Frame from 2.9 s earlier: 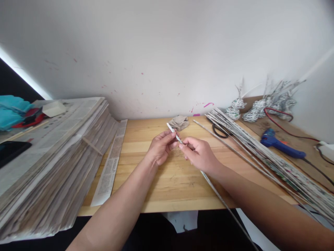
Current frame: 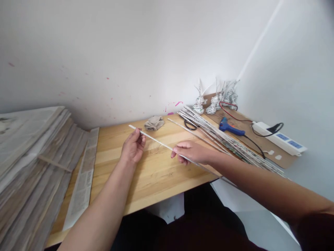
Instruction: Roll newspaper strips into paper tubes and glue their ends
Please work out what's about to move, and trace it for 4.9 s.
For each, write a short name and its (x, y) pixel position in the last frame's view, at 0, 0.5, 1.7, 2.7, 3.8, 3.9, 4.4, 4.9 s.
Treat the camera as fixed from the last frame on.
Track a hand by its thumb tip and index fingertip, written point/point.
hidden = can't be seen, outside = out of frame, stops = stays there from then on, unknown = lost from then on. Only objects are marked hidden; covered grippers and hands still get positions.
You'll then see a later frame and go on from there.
rolled newspaper tube: (180, 154) (177, 153) (171, 151) (214, 135) hidden hidden hidden hidden
newspaper strip with orange patch: (86, 173) (86, 173) (86, 173) (86, 173) (86, 173) (86, 173) (86, 173) (118, 161)
left hand: (138, 130)/(140, 130) (140, 128)/(141, 130) (166, 147)/(165, 147) (164, 143)/(164, 143) (146, 133)/(148, 139) (143, 132)/(145, 141) (121, 146)/(117, 141) (117, 186)/(117, 176)
right hand: (173, 151)/(173, 158) (174, 151)/(169, 156) (168, 151)/(166, 159) (206, 131)/(205, 130) (158, 132)/(160, 133) (159, 133)/(160, 135) stops

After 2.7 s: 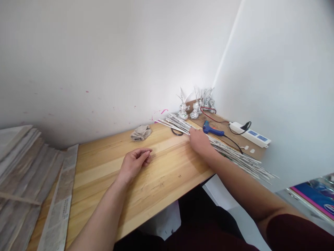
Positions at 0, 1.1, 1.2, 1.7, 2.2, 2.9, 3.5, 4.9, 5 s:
crumpled beige cloth: (141, 132) (141, 132) (141, 132) (141, 132) (141, 132) (141, 133) (143, 131) (148, 129) (148, 129)
newspaper strip with orange patch: (62, 193) (62, 193) (62, 193) (62, 193) (102, 180) (118, 191) (115, 192) (144, 176) (144, 176)
left hand: (152, 152)/(152, 151) (132, 144)/(134, 150) (129, 143)/(132, 152) (104, 162)/(100, 156) (102, 209)/(101, 197) (115, 227)/(116, 232) (128, 240)/(137, 243) (164, 190)/(163, 207) (162, 188)/(160, 205)
right hand: (191, 135)/(190, 134) (145, 141)/(147, 142) (147, 142)/(148, 144) (149, 140)/(147, 140) (148, 142)/(146, 143) (141, 140)/(138, 131) (147, 134)/(147, 129) (135, 173)/(135, 171) (137, 172)/(132, 172)

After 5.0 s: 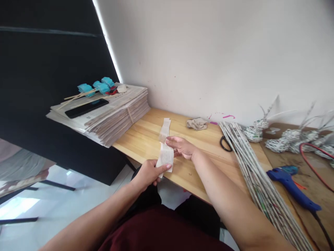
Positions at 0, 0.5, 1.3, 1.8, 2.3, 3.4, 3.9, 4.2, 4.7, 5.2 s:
newspaper strip with orange patch: (165, 145) (161, 141) (178, 129) (181, 126) (173, 142) (159, 151) (173, 156) stops
plain newspaper strip: hidden (167, 138) (149, 135) (147, 139) (138, 123) (135, 126) stops
left hand: (170, 164)/(163, 172) (162, 163)/(158, 162) (136, 146)/(134, 140) (171, 146)/(174, 136) (154, 123)/(153, 119) (168, 133)/(165, 123) (191, 134)/(189, 115) (187, 127)/(188, 121) (185, 124)/(184, 126) (183, 121)/(182, 122)
right hand: (165, 141)/(165, 140) (169, 138)/(169, 139) (179, 134)/(179, 123) (183, 133)/(180, 118) (171, 141)/(166, 134) (165, 151)/(161, 157) (190, 123)/(188, 127) (188, 125)/(192, 130) (192, 122)/(193, 130) (192, 127)/(196, 120)

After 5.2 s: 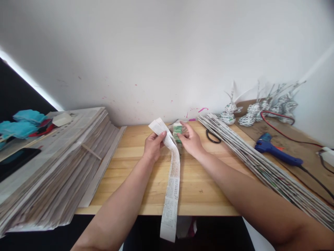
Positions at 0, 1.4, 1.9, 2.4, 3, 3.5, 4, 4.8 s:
newspaper strip with orange patch: (174, 176) (165, 176) (165, 176) (165, 176) (165, 176) (165, 176) (166, 173) outside
white printed newspaper strip: (163, 129) (67, 113) (91, 150) (119, 150) (120, 155) (121, 158) (121, 162) (121, 162)
green printed paper strip: (178, 132) (174, 174) (175, 173) (174, 174) (174, 173) (174, 173) (174, 172) (176, 183)
left hand: (167, 133)/(165, 132) (65, 84)/(61, 86) (106, 121)/(104, 121) (124, 133)/(124, 131) (120, 166)/(112, 153) (113, 166)/(106, 157) (171, 172)/(156, 153) outside
right hand: (178, 134)/(178, 125) (164, 159)/(162, 150) (167, 153)/(163, 150) (167, 151)/(163, 149) (167, 150)/(164, 149) (172, 137)/(167, 142) (171, 138)/(168, 144) (169, 145)/(166, 146)

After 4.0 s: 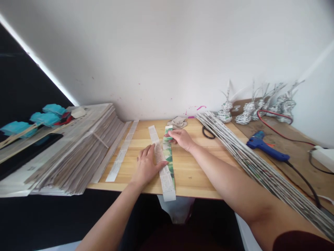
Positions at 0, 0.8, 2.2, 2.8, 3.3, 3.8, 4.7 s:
newspaper strip with orange patch: (162, 162) (182, 230) (180, 215) (180, 215) (180, 215) (180, 215) hidden
green printed paper strip: (169, 160) (171, 171) (170, 175) (170, 174) hidden hidden (172, 170)
left hand: (166, 160)/(155, 144) (178, 244)/(180, 227) (169, 167)/(171, 158) (158, 131)/(162, 135) unknown
right hand: (168, 131)/(165, 136) (166, 138)/(164, 139) (166, 136)/(164, 145) (170, 133)/(171, 145) (167, 134)/(166, 143) (165, 137)/(167, 143) (171, 129)/(170, 129)

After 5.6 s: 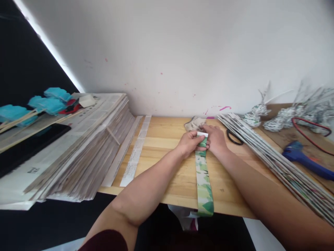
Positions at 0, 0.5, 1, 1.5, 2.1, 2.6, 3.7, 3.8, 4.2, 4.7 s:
crumpled beige cloth: (195, 125) (196, 125) (196, 125) (198, 124) (200, 123) (202, 123) (195, 123) (194, 124) (197, 123) (198, 122)
green printed paper strip: (203, 178) (202, 177) (201, 177) (200, 176) (198, 176) (199, 176) (200, 177) (200, 177) (197, 175) (197, 175)
left hand: (205, 136)/(206, 136) (204, 134)/(205, 134) (202, 133)/(204, 133) (201, 134)/(204, 134) (195, 129)/(198, 130) (199, 131)/(200, 133) (203, 135)/(205, 136) (203, 135)/(205, 135) (200, 132)/(201, 132) (194, 129)/(196, 129)
right hand: (202, 135)/(200, 132) (202, 134)/(201, 135) (201, 131)/(198, 132) (202, 127)/(204, 133) (198, 130)/(197, 134) (202, 133)/(200, 128) (202, 130)/(199, 121) (202, 130)/(198, 121) (201, 126)/(200, 134) (200, 129)/(198, 131)

